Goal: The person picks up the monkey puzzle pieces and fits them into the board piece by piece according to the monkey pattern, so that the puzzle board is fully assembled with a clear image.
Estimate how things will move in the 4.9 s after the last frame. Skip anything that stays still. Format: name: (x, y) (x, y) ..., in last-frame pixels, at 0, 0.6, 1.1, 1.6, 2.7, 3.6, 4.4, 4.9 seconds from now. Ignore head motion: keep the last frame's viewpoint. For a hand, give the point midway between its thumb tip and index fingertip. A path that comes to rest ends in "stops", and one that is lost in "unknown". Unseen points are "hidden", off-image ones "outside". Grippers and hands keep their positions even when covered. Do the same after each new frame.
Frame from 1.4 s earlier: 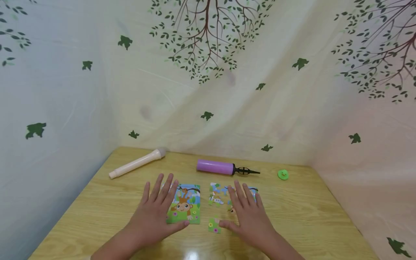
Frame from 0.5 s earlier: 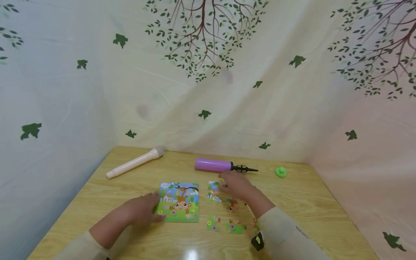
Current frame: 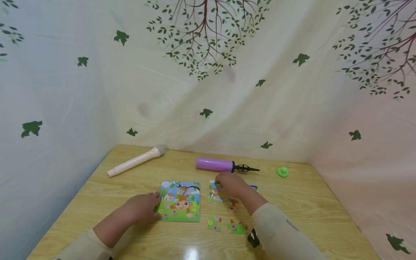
sky and cloud corner puzzle piece: (214, 185) (213, 184) (206, 180) (185, 185) (167, 187) stops
right hand: (217, 187) (217, 188) (209, 184) (191, 189) (174, 192) (171, 191) (176, 190) (208, 180)

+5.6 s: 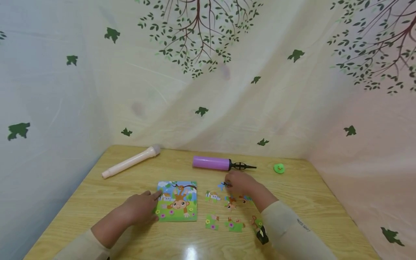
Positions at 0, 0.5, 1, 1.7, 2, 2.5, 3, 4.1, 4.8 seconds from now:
branch and monkey tail puzzle piece: (224, 186) (224, 185) (209, 180) (177, 186) (173, 186) (172, 186) (172, 186) (177, 186) (177, 186)
right hand: (230, 187) (229, 187) (213, 184) (185, 191) (181, 192) (178, 196) (177, 196) (207, 179) (245, 183)

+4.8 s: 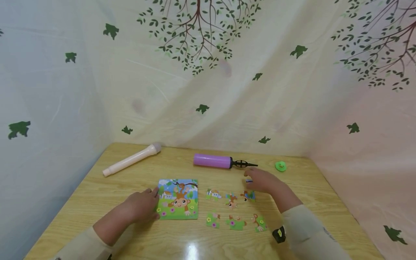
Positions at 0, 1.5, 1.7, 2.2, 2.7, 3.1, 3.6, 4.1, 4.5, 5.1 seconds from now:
branch and leaves corner puzzle piece: (250, 183) (238, 179) (227, 178) (199, 182) (189, 185) (188, 185) (187, 184) (188, 184) (191, 184) (192, 182)
right hand: (246, 181) (241, 182) (230, 179) (203, 184) (193, 188) (191, 188) (191, 189) (191, 188) (190, 185) (213, 192)

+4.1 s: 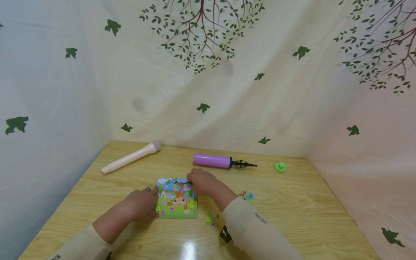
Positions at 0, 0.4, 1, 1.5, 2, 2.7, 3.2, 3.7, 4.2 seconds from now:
little house puzzle piece: hidden hidden (211, 192) (210, 191) (202, 183) (165, 192) stops
right hand: (191, 187) (190, 184) (213, 192) (214, 193) (202, 185) (171, 195) stops

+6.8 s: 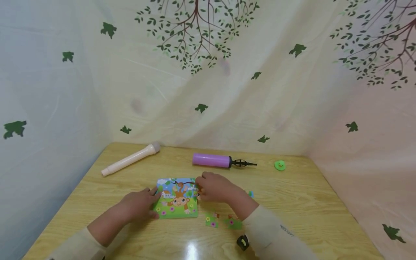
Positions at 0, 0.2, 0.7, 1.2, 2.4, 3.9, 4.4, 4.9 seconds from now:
monkey face puzzle piece: (198, 191) (186, 193) (177, 197) stops
tree and monkey eye puzzle piece: (251, 194) (251, 194) (251, 194) (251, 194) (251, 194) (244, 195) (232, 195) (220, 204)
right hand: (201, 192) (190, 194) (179, 197) (177, 198) (185, 190) (245, 197) (238, 195) (224, 193)

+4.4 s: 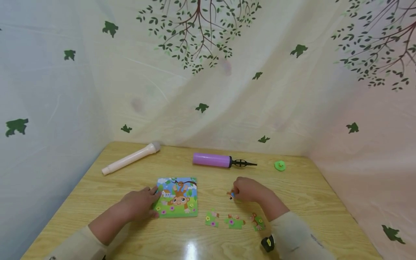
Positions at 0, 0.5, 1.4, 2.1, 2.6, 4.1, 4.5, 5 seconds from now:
tree and monkey eye puzzle piece: (232, 194) (220, 204) (216, 200) (194, 193) (190, 194) stops
right hand: (239, 195) (225, 193) (220, 199) (200, 187) (193, 191) (189, 197) (203, 198) (212, 219)

